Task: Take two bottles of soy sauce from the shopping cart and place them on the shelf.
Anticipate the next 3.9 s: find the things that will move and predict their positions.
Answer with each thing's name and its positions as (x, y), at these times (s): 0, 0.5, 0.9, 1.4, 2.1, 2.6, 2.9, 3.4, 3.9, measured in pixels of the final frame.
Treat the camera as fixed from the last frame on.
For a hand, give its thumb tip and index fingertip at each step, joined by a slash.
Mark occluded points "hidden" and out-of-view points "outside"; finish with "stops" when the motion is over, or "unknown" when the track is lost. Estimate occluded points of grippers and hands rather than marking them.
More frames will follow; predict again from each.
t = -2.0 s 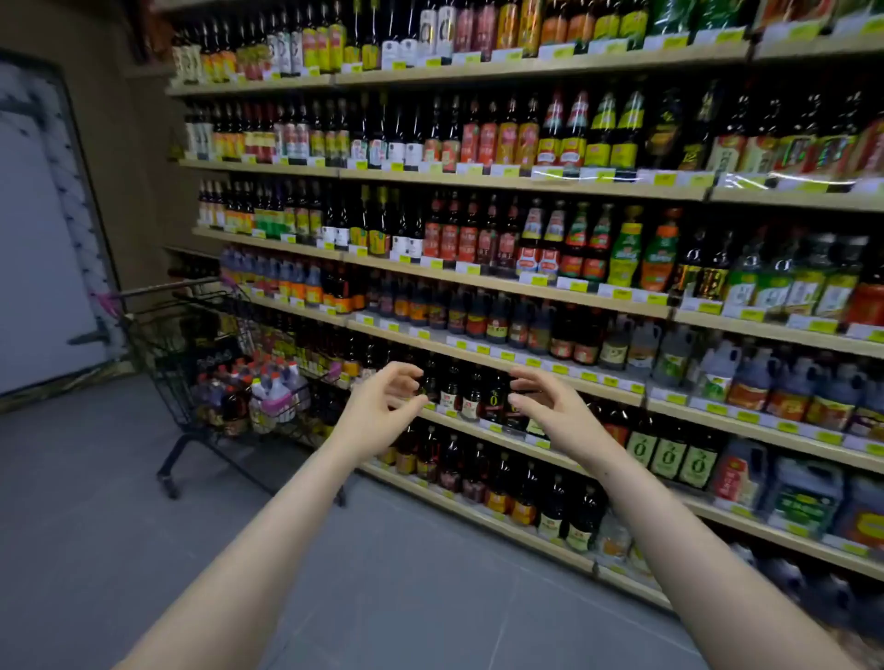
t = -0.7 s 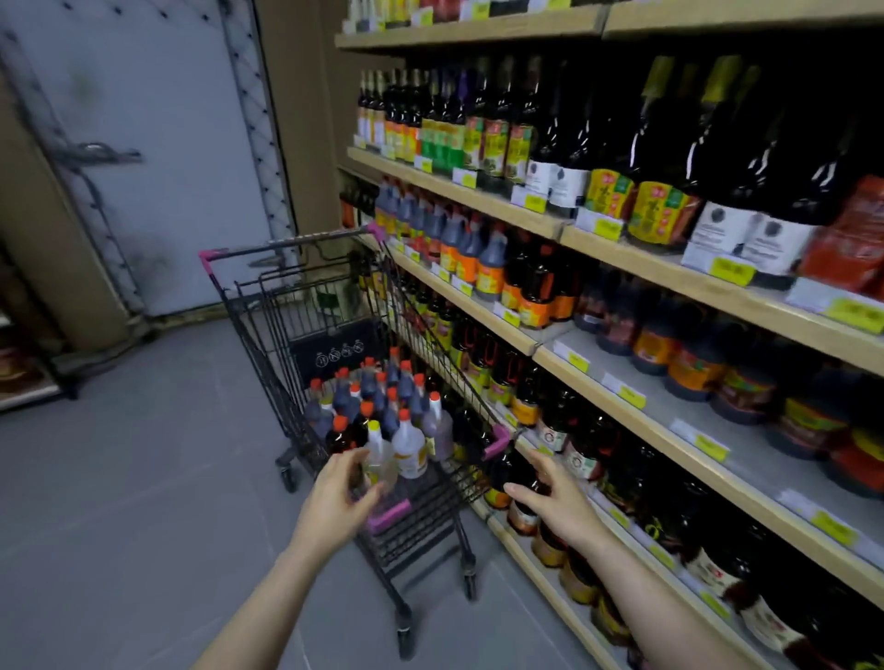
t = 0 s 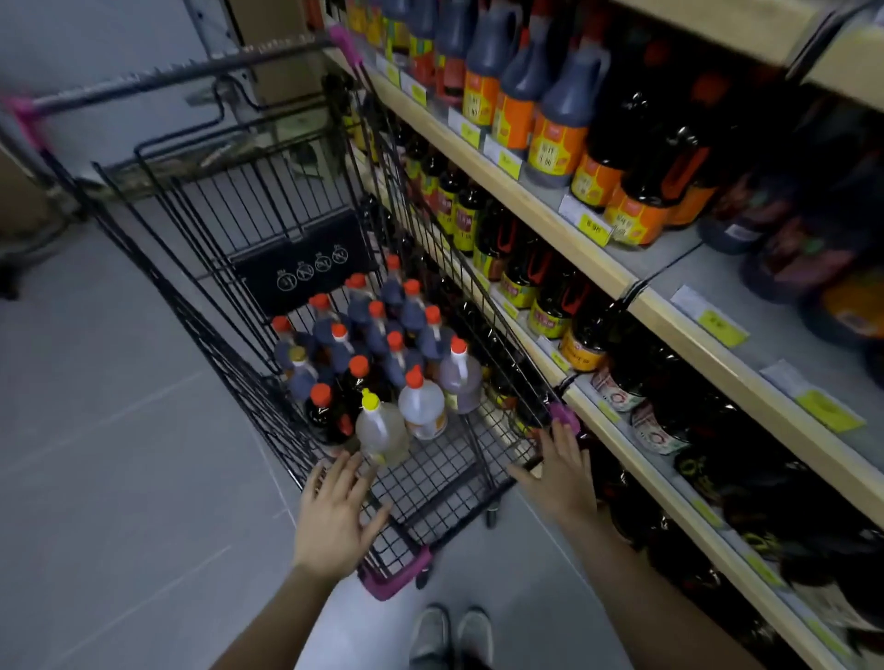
metal shopping cart with pink corners: (352, 352) (378, 336) (371, 316) stops
soy sauce jug with maroon label: (394, 282) (394, 282) (394, 282) (394, 282) (402, 272) (391, 211) (385, 174) (415, 206) (444, 285)
left hand: (390, 501)/(374, 478) (449, 477)/(443, 459) (383, 368)/(381, 346) (338, 246)/(343, 231) (371, 276)/(371, 261) (373, 245)/(369, 211) (383, 225)/(374, 187) (393, 245)/(395, 208) (371, 290)/(377, 264)
right hand: (507, 457)/(543, 420) (566, 410)/(574, 391) (520, 363)/(530, 342) (400, 246)/(415, 239) (415, 263)/(414, 267) (403, 179)/(404, 186) (404, 133)/(404, 134) (355, 192)/(419, 198) (406, 273)/(454, 277)

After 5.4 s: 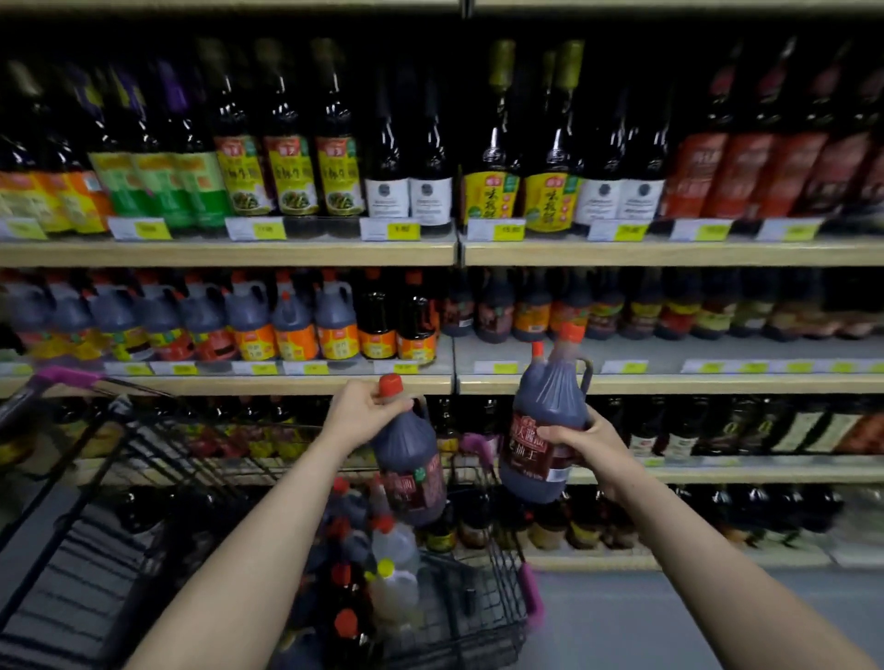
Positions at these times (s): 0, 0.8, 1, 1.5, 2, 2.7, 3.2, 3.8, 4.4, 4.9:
soy sauce jug with maroon label: (544, 421) (608, 359) (552, 332) (473, 311) (466, 319) (473, 307) (473, 307) (454, 319) stops
soy sauce jug with maroon label: (407, 456) (475, 405) (446, 395) (415, 387) (416, 399) (454, 381) (519, 344) (503, 319) stops
left hand: (413, 399)/(402, 408) (490, 359)/(478, 360) (456, 351)/(447, 351) (419, 352)/(416, 351) (419, 365)/(412, 363) (460, 346)/(454, 345) (474, 319)/(456, 313) (474, 339)/(438, 324) (470, 344)/(431, 324) (401, 453)/(380, 434)
right hand: (530, 431)/(545, 401) (589, 385)/(594, 349) (536, 360)/(542, 326) (459, 336)/(472, 306) (450, 337)/(468, 312) (480, 388)/(476, 345) (514, 369)/(525, 323) (492, 337)/(512, 307) (492, 341)/(516, 307) (494, 381)/(491, 362)

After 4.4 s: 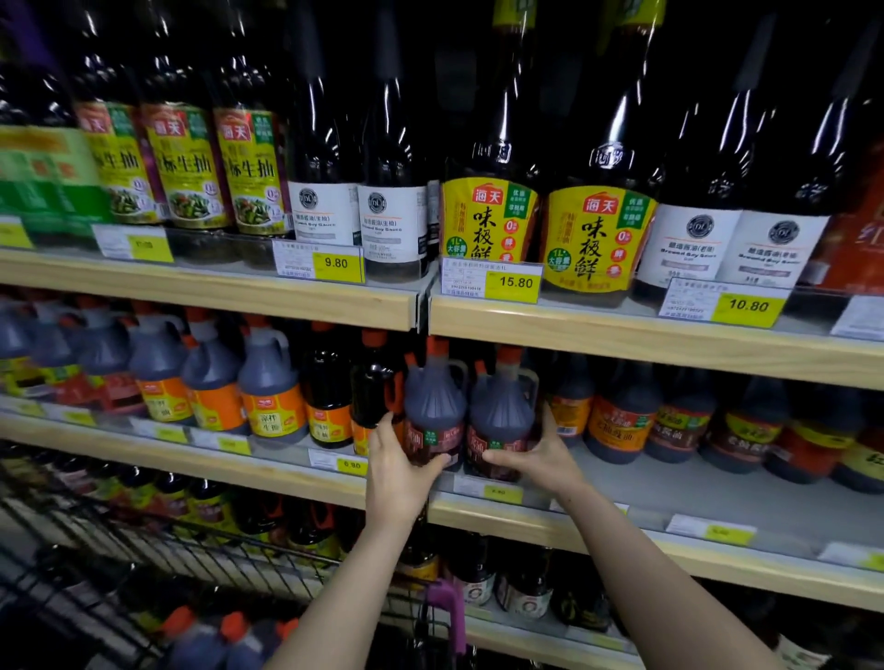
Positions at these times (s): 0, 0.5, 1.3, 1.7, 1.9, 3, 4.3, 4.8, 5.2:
soy sauce jug with orange label: hidden hidden outside outside outside (10, 666) outside outside outside
left hand: (447, 452)/(393, 410) outside outside outside outside outside outside outside outside/(54, 662)
right hand: (481, 454)/(533, 398) (411, 614)/(431, 542) outside outside outside outside outside outside outside

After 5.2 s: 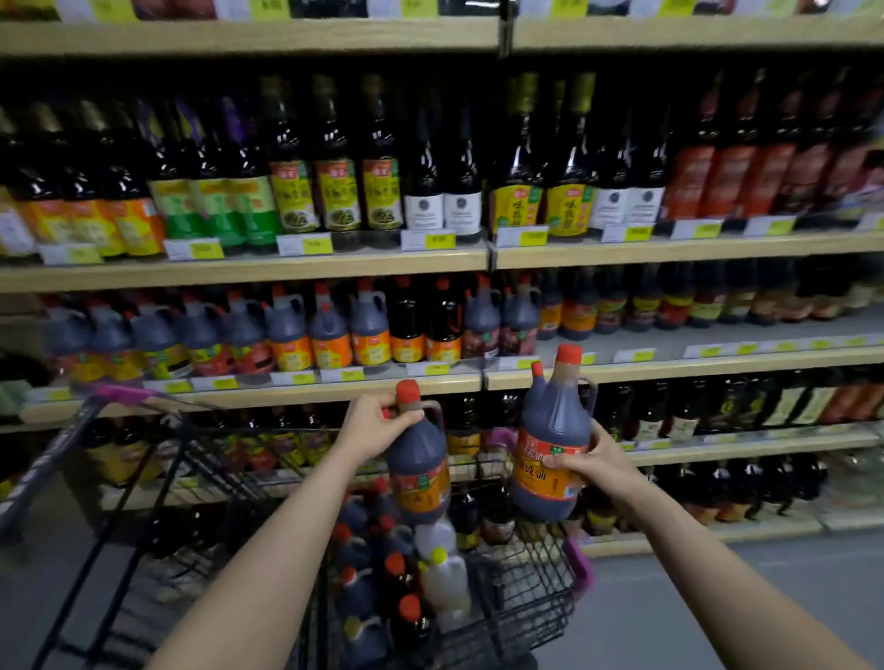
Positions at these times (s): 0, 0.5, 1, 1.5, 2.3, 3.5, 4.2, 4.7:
soy sauce jug with orange label: (551, 439) (776, 431) (691, 346) (600, 312) (553, 320) (558, 317) (553, 319) (552, 324)
soy sauce jug with orange label: (416, 457) (616, 439) (596, 378) (551, 369) (534, 380) (612, 311) (590, 319) (591, 319)
left hand: (418, 413)/(414, 411) (617, 392)/(612, 388) (593, 346)/(595, 339) (544, 342)/(547, 340) (530, 349)/(525, 347) (574, 337)/(541, 319) (571, 342)/(539, 330) (575, 342)/(548, 330)
right hand: (543, 468)/(554, 425) (792, 462)/(770, 418) (696, 368)/(691, 336) (603, 333)/(604, 299) (556, 338)/(557, 311) (605, 332)/(618, 300) (591, 344)/(598, 323) (609, 333)/(615, 311)

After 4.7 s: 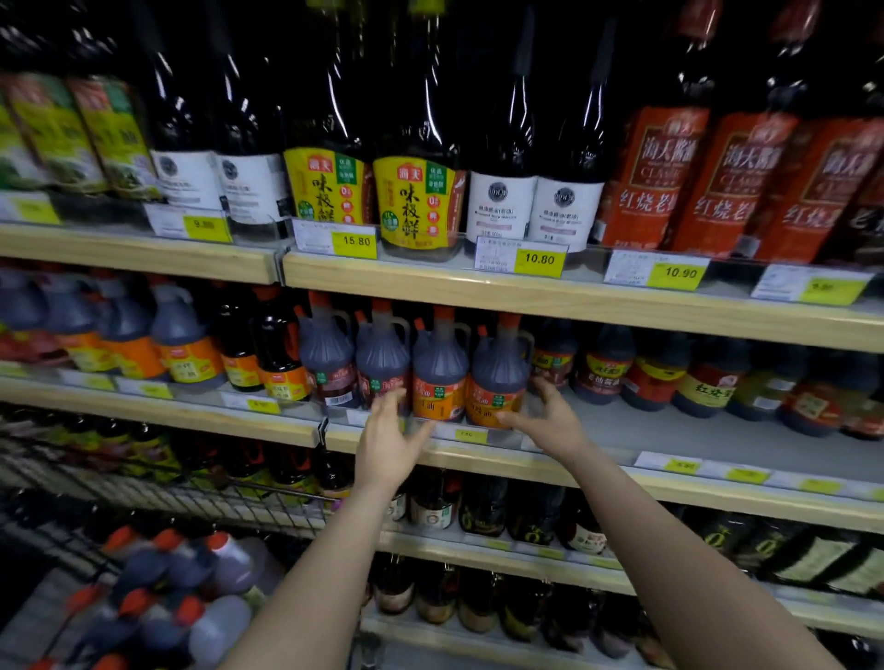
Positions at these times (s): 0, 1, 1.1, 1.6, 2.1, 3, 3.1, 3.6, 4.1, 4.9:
soy sauce jug with brown and yellow label: hidden (130, 560) (130, 560) (130, 560) (126, 555) (5, 470) (7, 466) (101, 486) (184, 534) (152, 527)
soy sauce jug with brown and yellow label: hidden (104, 617) (104, 617) (104, 617) (104, 617) (104, 617) (104, 617) (104, 617) (107, 611) (43, 526)
left hand: (432, 417)/(404, 388) outside outside outside (64, 572)/(69, 558) outside/(40, 483) outside/(36, 476) (19, 577)/(70, 512) (92, 636)/(127, 573) (47, 530)/(63, 505)
right hand: (497, 413)/(532, 375) outside outside (52, 548)/(86, 516) (125, 545)/(136, 525) outside/(21, 403) outside/(31, 417) (31, 516)/(118, 479) (131, 563)/(185, 526) (95, 555)/(156, 520)

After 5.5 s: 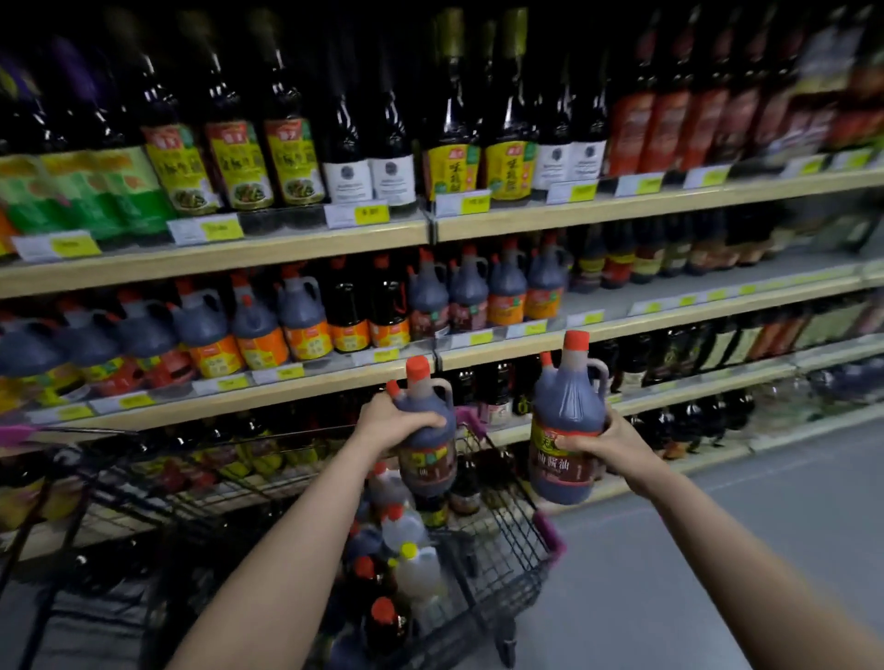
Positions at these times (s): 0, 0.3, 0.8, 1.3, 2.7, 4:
soy sauce jug with brown and yellow label: (568, 421) (743, 433) (786, 362) (732, 305) (578, 276) (583, 274)
soy sauce jug with brown and yellow label: (424, 431) (566, 428) (645, 360) (643, 323) (558, 348) (722, 284)
left hand: (445, 412)/(413, 409) (589, 407)/(543, 404) (666, 347)/(629, 340) (654, 313)/(624, 309) (560, 339)/(542, 340) (743, 324)/(695, 312)
right hand: (559, 451)/(559, 412) (737, 466)/(721, 418) (786, 384)/(767, 358) (734, 326)/(721, 299) (582, 293)/(577, 274) (736, 313)/(702, 291)

